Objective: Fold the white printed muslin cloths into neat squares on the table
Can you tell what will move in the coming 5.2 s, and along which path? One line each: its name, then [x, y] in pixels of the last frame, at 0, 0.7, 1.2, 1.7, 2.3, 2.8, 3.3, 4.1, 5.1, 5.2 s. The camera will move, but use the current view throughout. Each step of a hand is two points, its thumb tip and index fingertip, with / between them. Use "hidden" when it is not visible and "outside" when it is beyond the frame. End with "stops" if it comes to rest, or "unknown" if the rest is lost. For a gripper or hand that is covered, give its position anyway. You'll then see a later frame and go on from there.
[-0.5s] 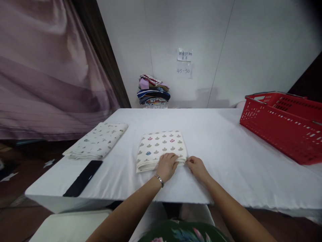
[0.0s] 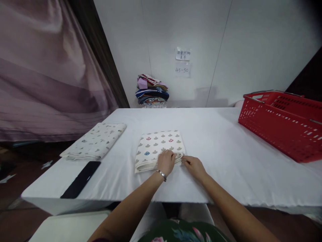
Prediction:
left hand: [175, 154]/[174, 158] [175, 154]/[174, 158] [175, 154]/[174, 158] [175, 154]/[174, 158] [178, 160]/[179, 157] [172, 172]/[175, 161] [134, 173]/[133, 168] [133, 170]/[135, 163] [150, 161]/[148, 151] [151, 162]/[148, 151]
right hand: [184, 161]/[180, 162] [183, 161]/[181, 161] [185, 163]/[181, 162] [183, 161]/[179, 160] [189, 163]/[183, 161] [172, 161]/[173, 150] [168, 163]/[170, 151] [166, 167]/[166, 156] [169, 140]/[171, 134] unknown

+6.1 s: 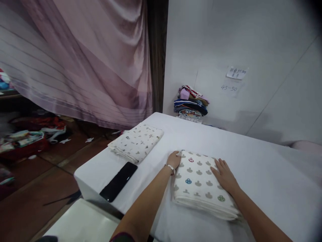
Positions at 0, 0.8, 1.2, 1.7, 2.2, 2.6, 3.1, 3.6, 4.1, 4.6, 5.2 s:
white cloth with mushroom print: [203, 182] [202, 181] [201, 178] [201, 178] [201, 178] [201, 178] [201, 175] [204, 176] stops
left hand: [179, 156]/[179, 152] [179, 152]/[182, 149] [197, 169]/[192, 155] [195, 168]/[190, 155] [192, 166]/[192, 155] [196, 166]/[194, 156] [235, 199]/[233, 183] [233, 192]/[229, 180] [238, 205]/[235, 187] [228, 197]/[226, 180] [209, 204]/[209, 191]
right hand: [213, 169]/[215, 161] [212, 169]/[215, 161] [212, 169]/[213, 160] [206, 169]/[210, 160] [233, 173]/[231, 168] [238, 182]/[235, 181] [241, 184]/[236, 177] [243, 185]/[236, 176] [240, 192]/[235, 177] [239, 186]/[234, 177] [236, 191]/[235, 177]

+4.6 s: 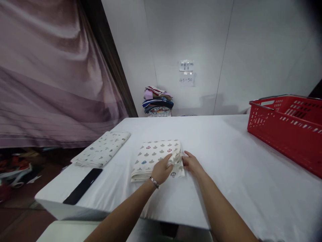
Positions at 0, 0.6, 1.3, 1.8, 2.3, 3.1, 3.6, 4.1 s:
white cloth with mushroom print: [158, 159] [161, 158] [167, 158] [166, 160] [167, 165] [168, 166] [170, 168] [166, 164]
left hand: [171, 166]/[171, 155] [154, 176]/[155, 166] [143, 172]/[141, 168] [143, 172]/[140, 166] [144, 178]/[141, 167] [144, 166]/[142, 161] [149, 162]/[147, 160] [150, 160]/[146, 150]
right hand: [182, 156]/[184, 151] [178, 160]/[185, 151] [182, 157]/[189, 148] [182, 158]/[191, 151] [185, 160]/[191, 149] [179, 153]/[183, 145] [179, 153]/[184, 152] [177, 153]/[177, 144]

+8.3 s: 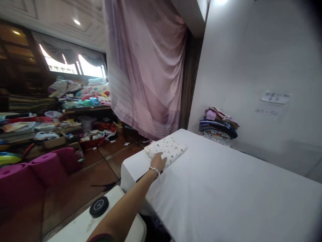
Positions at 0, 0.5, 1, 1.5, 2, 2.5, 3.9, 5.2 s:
white cloth with small scattered print: [167, 149] [187, 155] [215, 163] [245, 212] [224, 205] [229, 212] [230, 212] [245, 197]

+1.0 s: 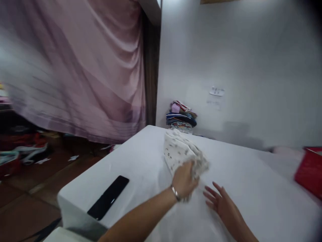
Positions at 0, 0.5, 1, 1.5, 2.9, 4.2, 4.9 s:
white cloth with small scattered print: [183, 156] [209, 190] [194, 191] [198, 196] [199, 196] [208, 179] [206, 187]
left hand: [197, 178]/[194, 162] [222, 216]/[222, 220] [151, 167]/[156, 162] [152, 179]/[151, 171] unknown
right hand: [221, 189]/[211, 184] [238, 195]/[219, 192] [234, 197]/[217, 195] [241, 197]/[229, 193] [265, 239]/[255, 224] [256, 128]/[250, 128] [250, 216]/[255, 224]

